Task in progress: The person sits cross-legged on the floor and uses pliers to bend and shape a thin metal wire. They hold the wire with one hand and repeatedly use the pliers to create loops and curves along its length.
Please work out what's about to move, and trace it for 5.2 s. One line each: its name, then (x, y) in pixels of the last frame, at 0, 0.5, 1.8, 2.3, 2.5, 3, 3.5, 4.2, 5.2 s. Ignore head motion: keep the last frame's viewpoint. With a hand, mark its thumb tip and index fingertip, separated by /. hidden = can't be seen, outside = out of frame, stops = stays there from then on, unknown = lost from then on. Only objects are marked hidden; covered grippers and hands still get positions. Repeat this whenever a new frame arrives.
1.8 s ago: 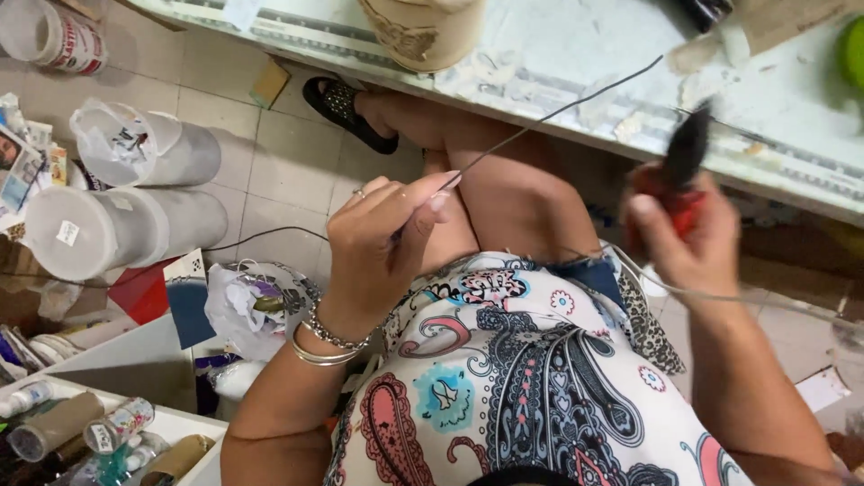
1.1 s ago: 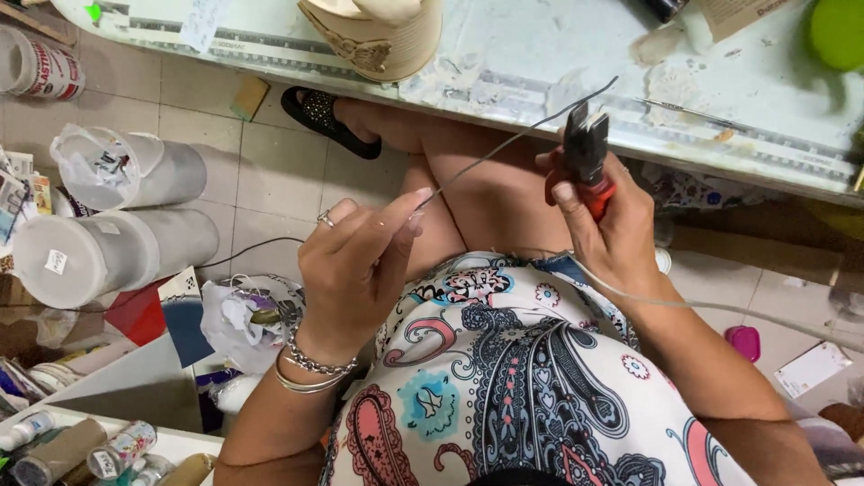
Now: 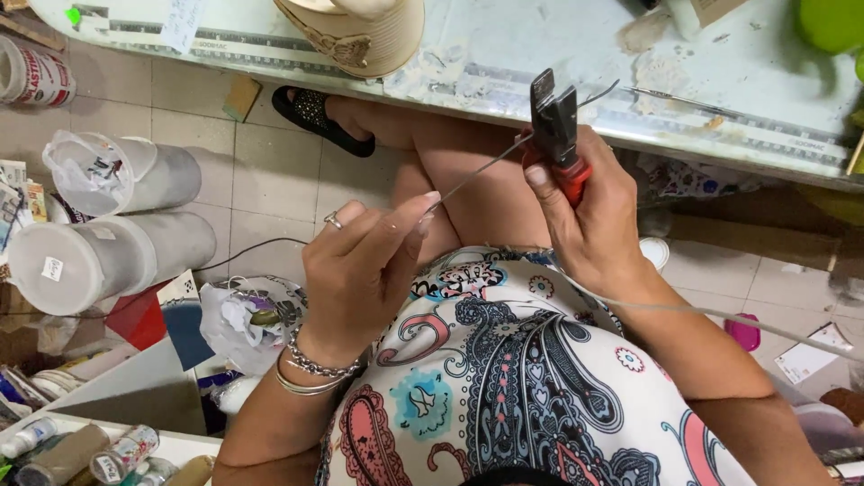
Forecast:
red-handled pliers: (555, 138) (600, 130) (609, 119) (579, 136) (549, 155) (529, 217) (515, 215) (500, 148) (494, 176)
long thin metal wire: (439, 201) (411, 234) (352, 234) (422, 210) (461, 196) (433, 205) (428, 213) (411, 228) (419, 222)
left hand: (418, 224)/(433, 200) (391, 244)/(393, 238) (324, 251)/(325, 244) (409, 228)/(418, 213) (452, 208)/(462, 199) (424, 213)/(435, 205) (421, 225)/(432, 213) (399, 240)/(407, 228) (406, 233)/(417, 224)
right hand: (534, 166)/(530, 147) (563, 147)/(552, 147) (580, 137)/(569, 138) (547, 156)/(547, 149) (519, 178)/(521, 158) (508, 254)/(511, 241) (519, 242)/(487, 210) (480, 163)/(449, 135) (466, 204)/(455, 157)

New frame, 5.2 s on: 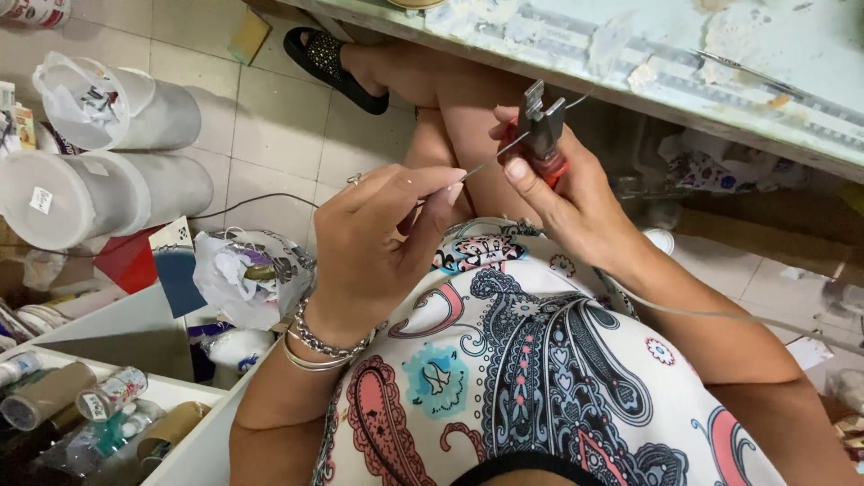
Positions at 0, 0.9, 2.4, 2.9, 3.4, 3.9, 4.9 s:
red-handled pliers: (543, 138) (567, 183) (587, 248) (573, 233) (624, 218) (593, 212) (791, 158)
long thin metal wire: (462, 178) (520, 200) (524, 224) (521, 230) (525, 213) (511, 207) (495, 190)
left hand: (446, 189)/(457, 181) (507, 203)/(524, 193) (515, 223)/(523, 225) (516, 220)/(527, 218) (515, 213)/(529, 210) (506, 209)/(517, 207) (480, 201)/(491, 195)
right hand: (509, 166)/(500, 113) (533, 227)/(540, 205) (567, 271)/(574, 266) (553, 251)/(570, 255) (591, 233)/(587, 234) (576, 235)/(582, 227) (773, 170)/(796, 118)

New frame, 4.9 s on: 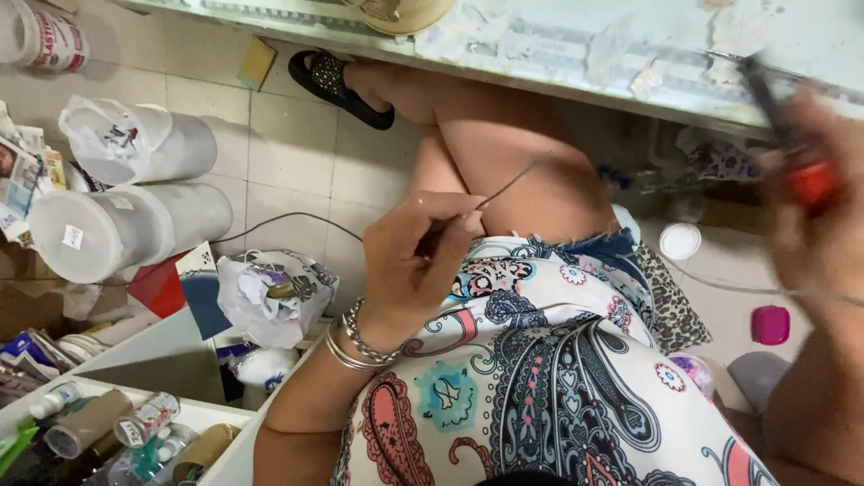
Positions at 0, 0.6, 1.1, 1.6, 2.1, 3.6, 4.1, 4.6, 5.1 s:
red-handled pliers: (794, 146) (574, 177) (580, 179) (573, 177) (558, 187) (604, 165) (604, 168) (574, 182) (645, 141)
long thin metal wire: (479, 205) (479, 204) (491, 213) (493, 212) (501, 207) (498, 182) (511, 177) (527, 171) (529, 178)
left hand: (466, 218)/(475, 211) (463, 226)/(471, 216) (467, 230)/(478, 226) (452, 231)/(473, 226) (454, 229)/(483, 219) (430, 208)/(482, 189) (469, 207)/(493, 185) (467, 194)/(500, 188) (430, 228)/(451, 201)
right hand: (777, 159)/(795, 104) (551, 181)/(547, 133) (576, 174)/(555, 166) (553, 161)/(539, 132) (547, 173)/(536, 167) (565, 164)/(563, 128) (578, 160)/(571, 150) (557, 175)/(547, 168) (602, 147)/(598, 131)

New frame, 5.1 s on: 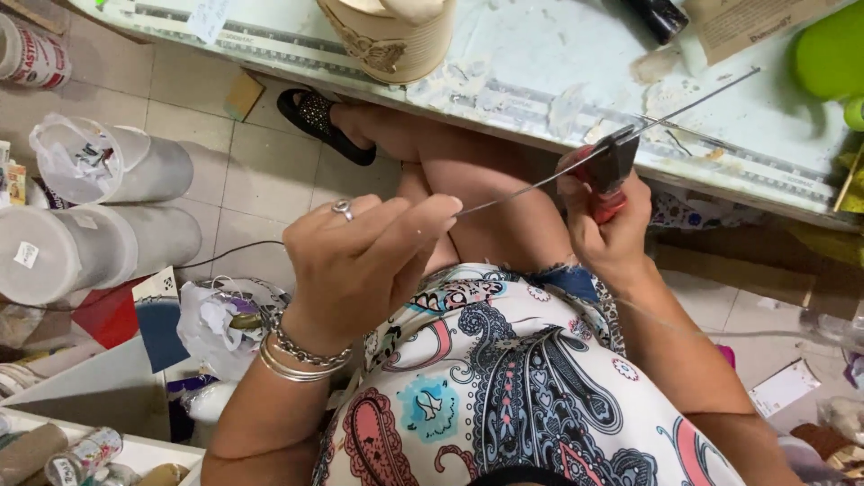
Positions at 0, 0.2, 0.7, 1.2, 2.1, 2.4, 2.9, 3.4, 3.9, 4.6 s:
red-handled pliers: (605, 173) (596, 172) (570, 198) (552, 202) (552, 194) (542, 202) (544, 199) (517, 215) (545, 203) (543, 222)
long thin metal wire: (513, 194) (540, 176) (531, 185) (519, 189) (520, 174) (529, 173) (537, 171) (547, 178) (570, 164) (561, 176)
left hand: (434, 224)/(451, 204) (427, 233)/(452, 206) (450, 201)/(459, 203) (460, 207)/(471, 200) (427, 221)/(446, 205) (425, 201)/(445, 208) (427, 216)/(455, 211) (441, 207)/(463, 202) (452, 219)/(470, 216) (457, 225)/(468, 223)
right hand: (571, 176)/(568, 163) (556, 192)/(551, 155) (547, 191)/(542, 183) (524, 205)/(520, 177) (522, 203)/(514, 169) (528, 214)/(512, 191) (516, 205)/(512, 166) (524, 209)/(510, 206) (541, 195)/(530, 156) (533, 233)/(518, 213)

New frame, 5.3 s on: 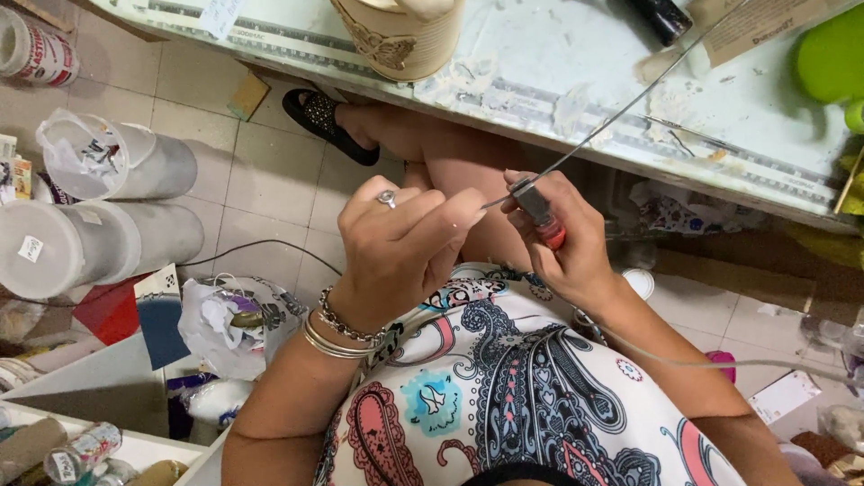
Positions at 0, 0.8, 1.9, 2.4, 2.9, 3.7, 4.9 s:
red-handled pliers: (537, 213) (528, 211) (561, 198) (557, 212) (548, 207) (580, 198) (573, 208)
long thin metal wire: (560, 162) (565, 164) (592, 149) (591, 169) (617, 188) (617, 171) (589, 181)
left hand: (463, 216)/(472, 206) (470, 222)/(479, 206) (451, 195)/(476, 170) (474, 201)/(505, 194) (504, 223)/(515, 208) (477, 215)/(502, 204) (506, 217)/(541, 189)
right hand: (519, 213)/(511, 179) (539, 210)/(523, 202) (543, 193)/(538, 183) (535, 199)/(534, 160) (532, 191)/(532, 186) (555, 184)/(550, 167) (547, 205)/(545, 191)

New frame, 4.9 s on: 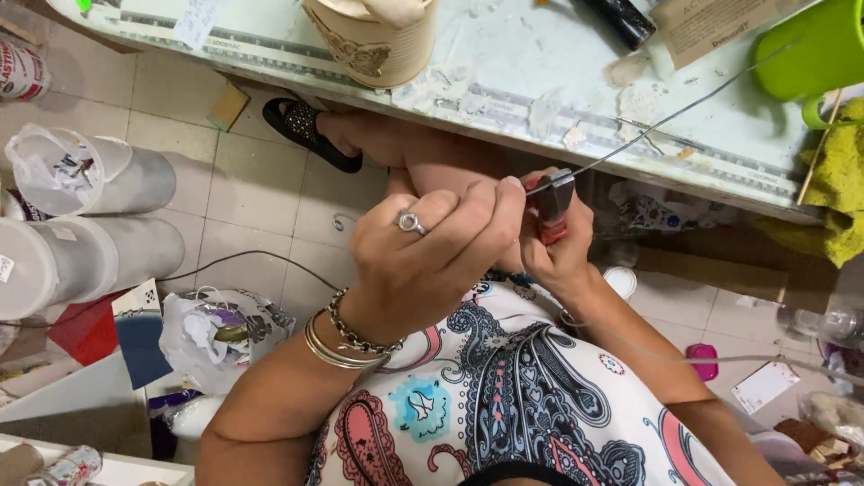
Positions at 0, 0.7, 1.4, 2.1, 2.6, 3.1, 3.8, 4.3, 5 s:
red-handled pliers: (552, 205) (533, 205) (557, 195) (542, 209) (556, 203) (550, 200) (552, 198) (554, 198) (578, 195)
long thin metal wire: (564, 177) (547, 173) (551, 174) (540, 185) (544, 184) (523, 183) stops
left hand: (483, 212)/(517, 185) (469, 202)/(505, 175) (479, 189)/(494, 184) (463, 199)/(494, 185) (483, 200)/(503, 187) (476, 201)/(497, 186) (490, 185)/(515, 171) (493, 191)/(517, 183) (472, 193)/(507, 180)
right hand: (527, 203)/(524, 189) (520, 200)/(513, 188) (536, 186)/(526, 163) (522, 204)/(524, 159) (543, 186)/(533, 185) (543, 194)/(530, 179) (549, 188)/(537, 192) (537, 182)/(532, 164) (562, 178)/(571, 138)

